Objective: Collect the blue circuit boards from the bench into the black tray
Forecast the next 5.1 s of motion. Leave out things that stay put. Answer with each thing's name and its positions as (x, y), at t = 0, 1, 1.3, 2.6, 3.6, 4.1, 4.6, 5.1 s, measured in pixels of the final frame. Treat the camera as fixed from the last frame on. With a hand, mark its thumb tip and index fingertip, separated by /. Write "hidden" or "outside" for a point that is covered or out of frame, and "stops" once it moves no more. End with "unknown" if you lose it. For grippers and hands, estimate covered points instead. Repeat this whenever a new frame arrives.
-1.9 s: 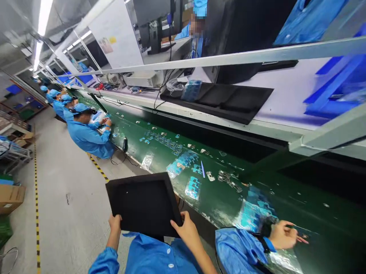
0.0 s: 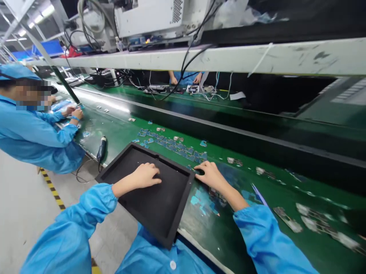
blue circuit board: (198, 170) (183, 177) stops
blue circuit board: hidden (208, 157) (207, 160) (173, 173) stops
blue circuit board: (203, 143) (203, 143) (203, 143) hidden (167, 171) stops
blue circuit board: (150, 123) (150, 123) (150, 123) (150, 123) (150, 123) (150, 123) (169, 123) (163, 167)
left hand: (160, 183)/(161, 175) (190, 180)/(184, 183) (180, 177)/(172, 179) (173, 178)/(170, 174) (164, 183)/(167, 177) (166, 186)/(171, 178) (161, 181)/(165, 169) (156, 183)/(163, 173)
right hand: (195, 174)/(195, 170) (195, 184)/(196, 177) (205, 164)/(204, 160) unknown

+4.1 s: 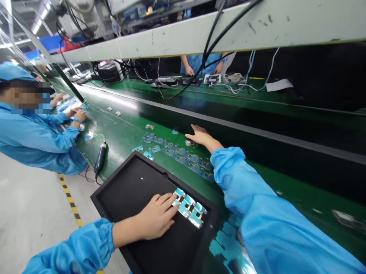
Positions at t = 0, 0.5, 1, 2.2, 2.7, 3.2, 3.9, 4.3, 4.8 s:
blue circuit board: (178, 198) (177, 196) (177, 196) (173, 189) stops
blue circuit board: (176, 131) (177, 127) (168, 195) (172, 193) (164, 196) (165, 182) stops
blue circuit board: hidden hidden hidden (231, 243) (201, 218) (201, 214) stops
blue circuit board: hidden hidden hidden hidden hidden hidden (220, 162) (164, 183) (155, 176)
blue circuit board: (138, 148) (138, 148) (138, 148) (138, 148) (138, 148) (138, 148) hidden hidden (132, 136)
left hand: (172, 221)/(180, 208) (165, 216)/(172, 198) (159, 213)/(169, 200) (168, 200)/(171, 190) (164, 212)/(165, 199) (160, 194)/(166, 184) (150, 142)/(144, 134) (147, 140)/(139, 129) (135, 141)/(132, 134)
right hand: (186, 135)/(190, 124) (174, 138)/(176, 129) (179, 196)/(178, 183) outside/(245, 260) (203, 266)/(208, 230) unknown

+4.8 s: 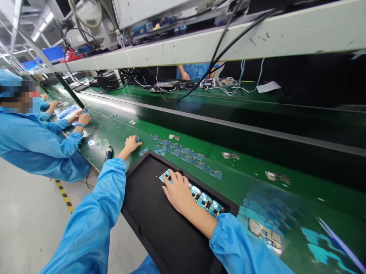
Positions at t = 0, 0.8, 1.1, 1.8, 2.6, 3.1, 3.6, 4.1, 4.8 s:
blue circuit board: (138, 140) (146, 150) (161, 169) (163, 171) (157, 175) stops
blue circuit board: (144, 151) (144, 151) (144, 151) (144, 151) (144, 151) (145, 150) (150, 170) (150, 169) (152, 164)
blue circuit board: hidden hidden hidden hidden hidden (219, 178) (229, 203) (179, 222) (175, 223)
left hand: (141, 144)/(138, 138) (144, 158)/(144, 145) (159, 176)/(162, 167) (162, 180)/(165, 175) (159, 188)/(160, 178) (146, 153)/(142, 152) (148, 169)/(146, 166) (151, 179)/(151, 176) (150, 175)/(151, 174)
right hand: (166, 187)/(165, 177) (202, 257)/(197, 229) (195, 245)/(189, 220) (218, 241)/(214, 219) (179, 199)/(177, 181) (221, 183)/(224, 181) (214, 205)/(216, 197) (183, 234)/(178, 220) (173, 236)/(179, 222)

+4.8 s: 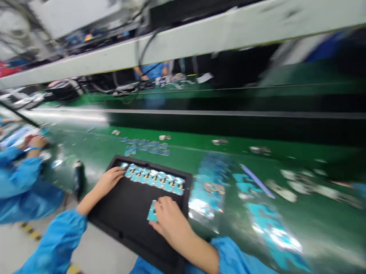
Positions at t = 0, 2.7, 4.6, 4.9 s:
right hand: (154, 223)/(157, 209) outside/(361, 267) unknown

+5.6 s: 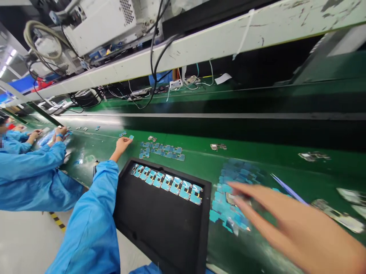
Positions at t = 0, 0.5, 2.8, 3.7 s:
blue circuit board: (130, 139) (158, 222) (194, 215) hidden
blue circuit board: (180, 157) (175, 152) (182, 207) hidden
blue circuit board: hidden hidden (179, 157) (169, 201)
blue circuit board: hidden hidden (143, 144) (163, 220)
left hand: (134, 139)/(131, 140) (153, 224)/(160, 217) (143, 147)/(143, 143) (156, 216)/(162, 218)
right hand: (216, 184)/(212, 173) (176, 151)/(176, 149) (188, 159)/(187, 156) (169, 201)/(166, 195)

